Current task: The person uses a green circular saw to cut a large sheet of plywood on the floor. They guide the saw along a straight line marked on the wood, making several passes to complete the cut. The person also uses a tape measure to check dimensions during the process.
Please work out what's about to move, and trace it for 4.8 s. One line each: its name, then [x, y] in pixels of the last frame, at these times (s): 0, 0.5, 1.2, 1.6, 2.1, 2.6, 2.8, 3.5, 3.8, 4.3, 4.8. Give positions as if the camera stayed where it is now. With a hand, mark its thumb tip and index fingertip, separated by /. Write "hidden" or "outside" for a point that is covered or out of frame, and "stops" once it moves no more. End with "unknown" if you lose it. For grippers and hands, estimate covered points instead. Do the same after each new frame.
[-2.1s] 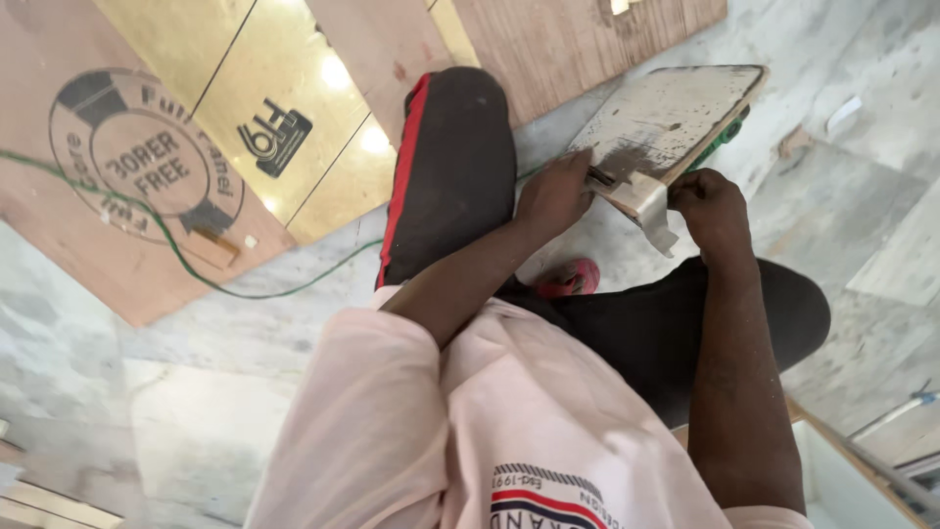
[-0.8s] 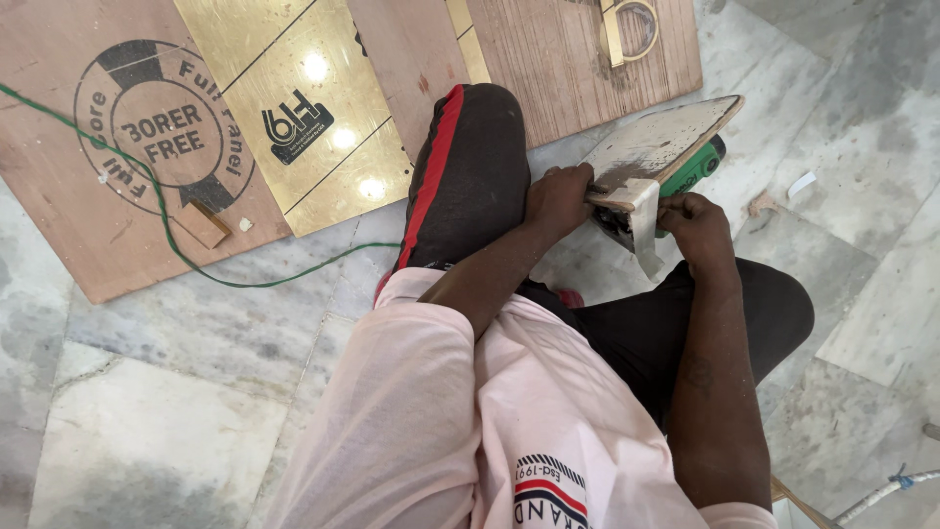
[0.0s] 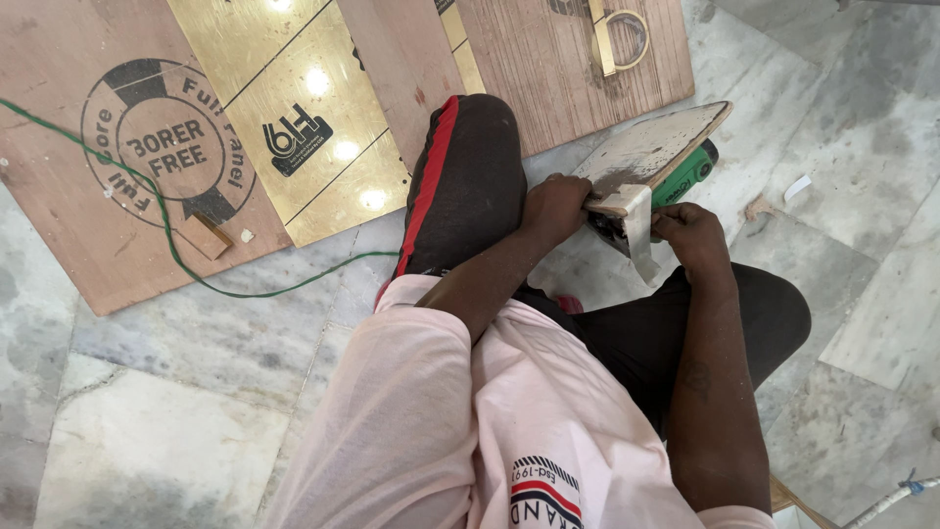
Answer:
green circular saw: [655, 170] [659, 169] [675, 161] [677, 163] [678, 163] [678, 163] [678, 163] [676, 178] [673, 181] [669, 186] [693, 186]
strip of masking tape: [639, 232] [639, 232] [639, 237] [639, 238] [639, 240] [639, 240] [639, 240] [636, 239] [638, 240] [639, 239] [620, 236]
left hand: [581, 209]/[585, 197] [618, 174]/[607, 154] [666, 189]/[651, 168] [666, 187]/[649, 168] [665, 186]/[647, 166] [667, 188]/[646, 169] [666, 187]/[647, 170] [660, 189]/[642, 167] [658, 189]/[641, 164] [656, 187]/[647, 143] [658, 180]/[658, 144]
right hand: [655, 220]/[656, 215] [656, 222]/[653, 209] [657, 215]/[655, 202] [653, 217]/[655, 212] [654, 218]/[655, 207] [653, 218]/[654, 208] [654, 217]/[655, 213] [655, 220]/[653, 235] [660, 227]/[650, 241] [675, 233]/[656, 240] [654, 254]/[622, 265]

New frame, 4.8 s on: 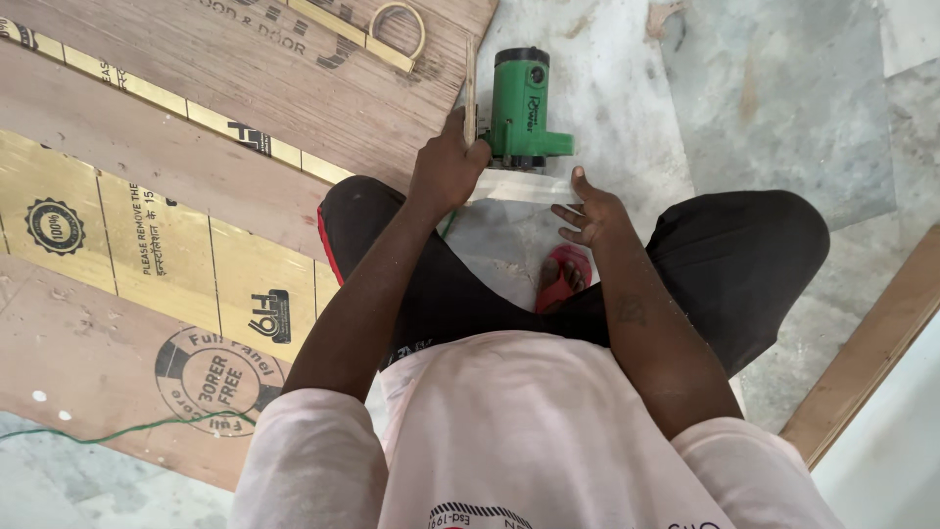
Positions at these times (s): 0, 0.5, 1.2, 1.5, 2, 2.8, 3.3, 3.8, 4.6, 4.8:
green circular saw: [519, 115] [519, 113] [519, 115] [516, 116] [515, 121] [513, 122] [513, 131] [484, 119] [438, 152] [418, 198]
strip of masking tape: [526, 187] [521, 187] [514, 189] [515, 190] [517, 186] [519, 182] [512, 189] [464, 163] [386, 173] [367, 177]
left hand: [479, 145]/[463, 109] [480, 141]/[463, 105] [482, 144]/[461, 108] [479, 143]/[461, 110] [479, 144]/[459, 112] [481, 142]/[463, 127] [478, 146]/[461, 137] [418, 98]/[408, 98] [328, 120]/[330, 115] [314, 130]/[309, 120]
right hand: [575, 168]/[569, 191] [567, 174]/[566, 185] [554, 176]/[546, 186] [546, 175]/[528, 186] [558, 199]/[556, 192] [534, 200]/[548, 185] [586, 162]/[586, 139] [528, 175]/[538, 147] [479, 209]/[460, 167] [466, 198]/[463, 170]

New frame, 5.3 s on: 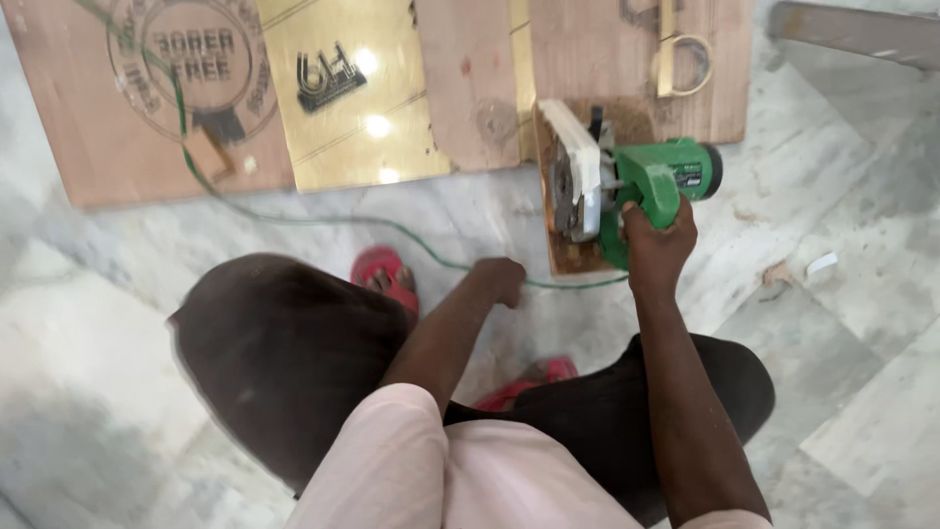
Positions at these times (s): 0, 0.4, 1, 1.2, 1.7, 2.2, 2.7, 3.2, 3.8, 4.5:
green circular saw: [620, 182] [587, 186] [582, 190] [581, 190] [573, 187] [605, 189] [665, 266] [655, 248] [624, 214] [623, 211]
green power cord: [352, 220] [352, 220] [393, 256] [383, 226] [420, 176] [384, 165] [374, 161] [361, 195] stops
strip of masking tape: [577, 144] [549, 154] [546, 164] [546, 163] [542, 161] [568, 162] [640, 226] [605, 216] [567, 192] [567, 189]
left hand: [509, 302]/[514, 288] [503, 274]/[506, 268] [503, 281]/[503, 279] [488, 219]/[482, 213] [496, 153]/[467, 127] [473, 168]/[494, 149] [471, 228]/[490, 153] [487, 186]/[496, 150] [482, 169]/[486, 145] [481, 169]/[485, 144]
right hand: [630, 205]/[643, 191] [597, 213]/[613, 192] [585, 233]/[593, 217] [583, 234]/[591, 219] [580, 244]/[585, 222] [611, 234]/[620, 209] [654, 294]/[667, 274] [635, 290]/[638, 274] [608, 265]/[616, 241] [605, 262]/[613, 239]

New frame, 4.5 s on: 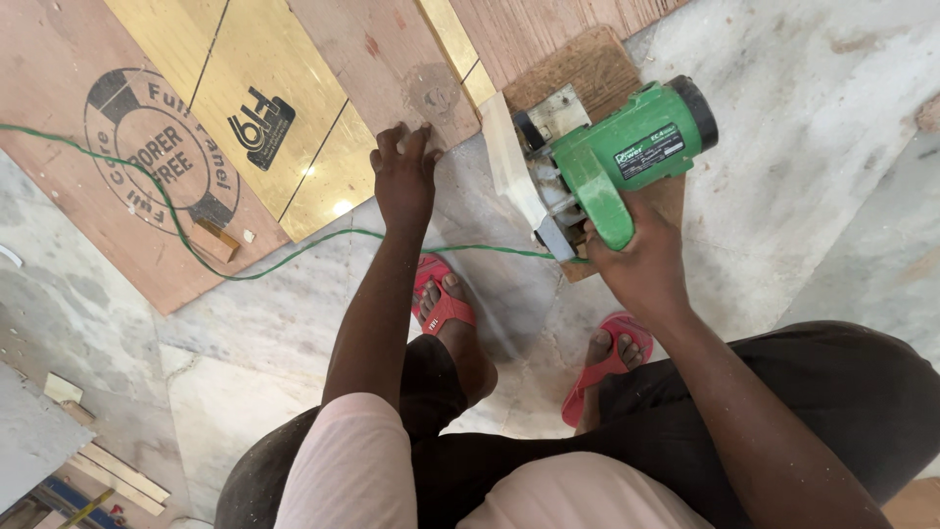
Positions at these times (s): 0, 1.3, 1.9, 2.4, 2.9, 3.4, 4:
green circular saw: [598, 156] [594, 156] [599, 147] [590, 147] [593, 144] [593, 147] [535, 143]
strip of masking tape: [511, 159] [510, 161] [513, 150] [505, 151] [508, 148] [509, 148] [486, 126]
left hand: [436, 155]/[427, 127] [438, 161]/[411, 122] [436, 156]/[348, 107] [437, 155]/[347, 105] [435, 156]/[348, 106] [437, 154]/[350, 105] [415, 98]/[398, 61]
right hand: [593, 234]/[597, 197] [599, 232]/[600, 193] [601, 229]/[600, 207] [596, 230]/[595, 208] [601, 226]/[599, 207] [600, 232]/[600, 209] [567, 222]/[563, 188]

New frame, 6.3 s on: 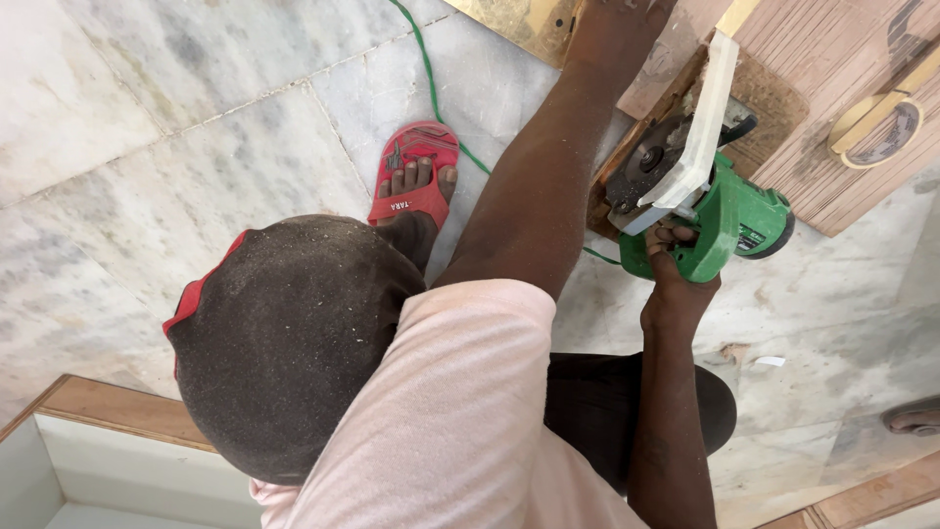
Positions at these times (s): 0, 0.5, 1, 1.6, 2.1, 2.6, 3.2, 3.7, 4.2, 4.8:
green circular saw: [698, 179] [700, 178] [697, 185] [705, 178] [704, 174] [714, 165] [720, 170] [759, 263] [787, 351] [807, 354]
right hand: [655, 252]/[679, 230] [655, 251]/[678, 238] [653, 259]/[676, 237] [653, 257]/[677, 238] [655, 252]/[679, 242] [661, 243]/[687, 233] [668, 236]/[699, 214] [750, 333]/[771, 318] [766, 402]/[774, 382] [777, 336]/[778, 321]

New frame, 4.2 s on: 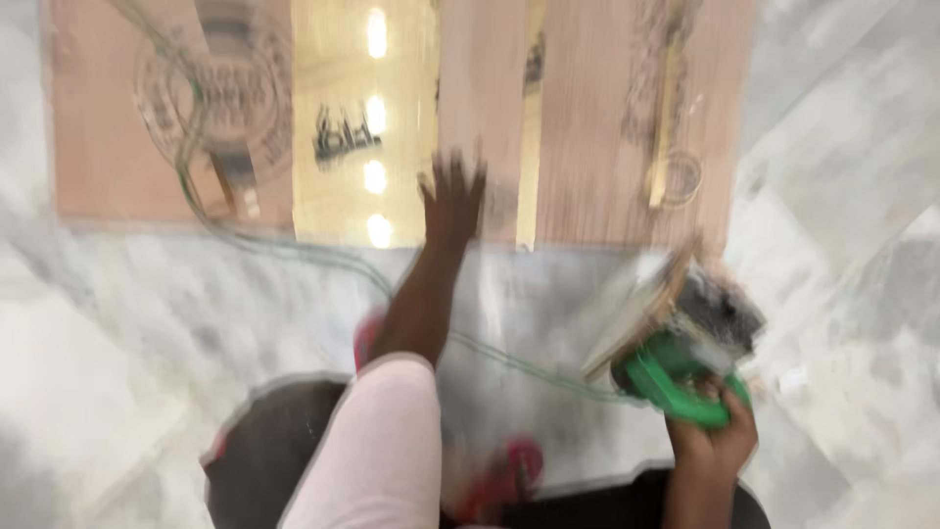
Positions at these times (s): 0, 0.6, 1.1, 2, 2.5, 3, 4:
green circular saw: [683, 335] [729, 335] [692, 319] [687, 327] [703, 332] stops
blue tape measure: hidden hidden hidden hidden hidden outside [581, 166]
left hand: [476, 189]/[479, 160] [482, 173]/[489, 135] [474, 184]/[486, 145] [469, 215]/[474, 160] [472, 173]/[488, 146] [474, 188]/[482, 159] [470, 187]/[487, 156]
right hand: [731, 393]/[730, 373] [720, 336]/[713, 324] [679, 368]/[675, 361] [670, 392]/[666, 377] [574, 394]/[558, 387] [559, 244]/[578, 225] [568, 188]/[593, 155]

